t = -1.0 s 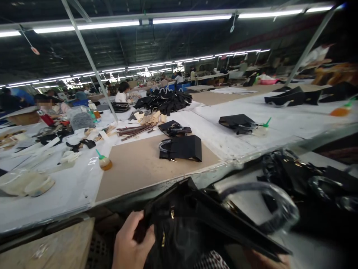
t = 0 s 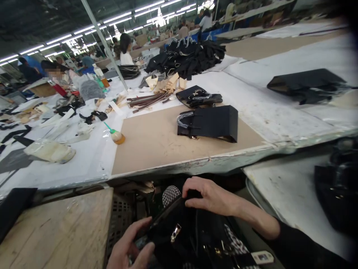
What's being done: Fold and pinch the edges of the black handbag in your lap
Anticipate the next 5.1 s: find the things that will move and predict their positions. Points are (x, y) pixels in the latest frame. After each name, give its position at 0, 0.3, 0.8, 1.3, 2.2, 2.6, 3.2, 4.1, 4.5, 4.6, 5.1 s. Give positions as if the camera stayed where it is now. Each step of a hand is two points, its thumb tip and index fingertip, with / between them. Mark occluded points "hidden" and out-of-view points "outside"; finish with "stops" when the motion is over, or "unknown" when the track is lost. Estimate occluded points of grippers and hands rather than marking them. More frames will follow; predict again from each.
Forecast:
black handbag with wrapped handles: (185, 238) (186, 234) (186, 233) (190, 238) (186, 233) (184, 231) (181, 240) (189, 244) (183, 241) (185, 234) (184, 228)
left hand: (151, 238)/(150, 220) (161, 228)/(157, 218) (164, 229)/(168, 223) (169, 231)/(171, 225) (163, 223)/(159, 218) (160, 224)/(156, 221) (160, 234)/(158, 236) (165, 234)/(163, 237) (159, 231)/(156, 231) (157, 227)/(151, 218) (158, 224)/(160, 217)
right hand: (187, 206)/(186, 199) (185, 213)/(185, 207) (189, 219)/(190, 214) (188, 219)/(191, 215) (184, 212)/(189, 208) (183, 203)/(188, 203) (189, 240)/(191, 237) (177, 223)/(182, 224) unknown

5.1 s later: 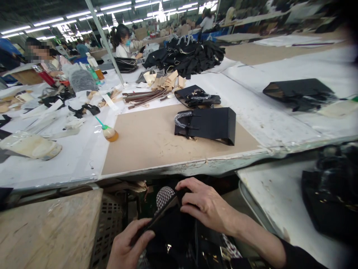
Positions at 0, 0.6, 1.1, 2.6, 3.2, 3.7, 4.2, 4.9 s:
black handbag with wrapped handles: (179, 238) (175, 234) (177, 235) (179, 231) (190, 228) (193, 228) (198, 235) outside
left hand: (151, 232)/(153, 223) (152, 225)/(152, 211) (164, 217)/(166, 224) (164, 210)/(166, 216) (177, 209)/(174, 217) (186, 204)/(186, 205) (207, 209)/(198, 203) (202, 244)/(193, 241)
right hand: (182, 206)/(186, 210) (175, 201)/(179, 204) (176, 200)/(180, 202) (179, 202)/(185, 204) (196, 201)/(201, 204) (197, 200)/(201, 201) (205, 201)/(201, 192) outside/(287, 250)

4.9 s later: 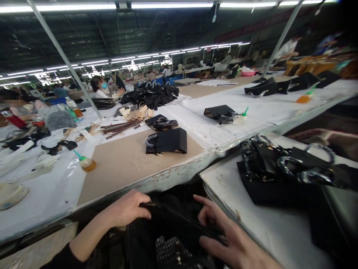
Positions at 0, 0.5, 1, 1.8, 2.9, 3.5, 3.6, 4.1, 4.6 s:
black handbag with wrapped handles: (165, 235) (170, 227) (172, 224) (180, 229) (168, 227) (167, 226) (166, 227) (168, 225) (174, 230)
left hand: (153, 216)/(149, 217) (162, 215)/(168, 206) (166, 206)/(167, 209) (168, 208)/(168, 213) (155, 202)/(152, 211) (154, 201)/(151, 210) (154, 203)/(150, 212) (156, 202)/(152, 214) (151, 216)/(155, 207)
right hand: (202, 236)/(193, 199) (191, 220)/(185, 208) (188, 211)/(185, 211) (197, 217)/(196, 227) (158, 208)/(161, 210) (162, 205)/(166, 212) (161, 205)/(166, 213) (161, 205)/(165, 213) (166, 209)/(162, 205)

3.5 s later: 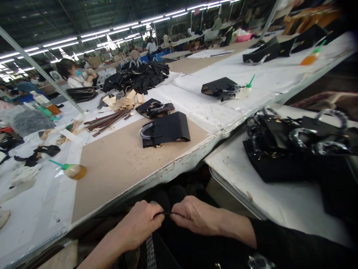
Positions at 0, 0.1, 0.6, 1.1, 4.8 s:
black handbag with wrapped handles: (185, 247) (183, 248) (186, 245) (195, 255) hidden
left hand: (162, 215)/(160, 228) (163, 217)/(159, 231) (165, 215)/(162, 231) (162, 242)/(166, 223) unknown
right hand: (173, 217)/(179, 224) (172, 218)/(179, 227) (173, 220)/(179, 228) (180, 226)/(174, 218) unknown

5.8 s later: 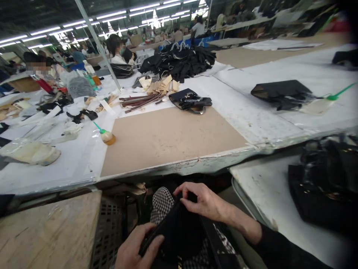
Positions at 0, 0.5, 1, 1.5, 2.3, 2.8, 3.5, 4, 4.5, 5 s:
black handbag with wrapped handles: (182, 238) (177, 236) (181, 232) (184, 228) (191, 236) (195, 240) (219, 266) (218, 250) (229, 249) (231, 247)
left hand: (159, 238)/(157, 230) (157, 227)/(159, 226) (163, 223)/(162, 219) (160, 218)/(162, 219) (176, 210)/(172, 218) (179, 205)/(179, 213) (173, 225)/(169, 228) (198, 218)/(197, 216) (202, 225)/(196, 225) (205, 220)/(196, 221)
right hand: (184, 201)/(188, 203) (185, 199)/(191, 203) (187, 200)/(192, 203) (187, 199)/(193, 203) (189, 204)/(195, 208) (196, 203)/(194, 194) outside/(255, 252) (258, 260)/(240, 236) (261, 258)/(247, 236) (255, 250)/(258, 239)

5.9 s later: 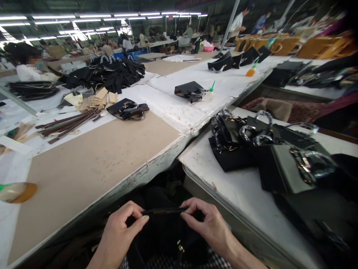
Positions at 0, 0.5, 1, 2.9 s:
black handbag with wrapped handles: (165, 239) (167, 236) (172, 242) hidden
left hand: (146, 216)/(138, 226) (148, 210)/(138, 221) (149, 215)/(144, 213) unknown
right hand: (183, 213)/(190, 219) (183, 215)/(179, 207) (162, 224)/(178, 225) unknown

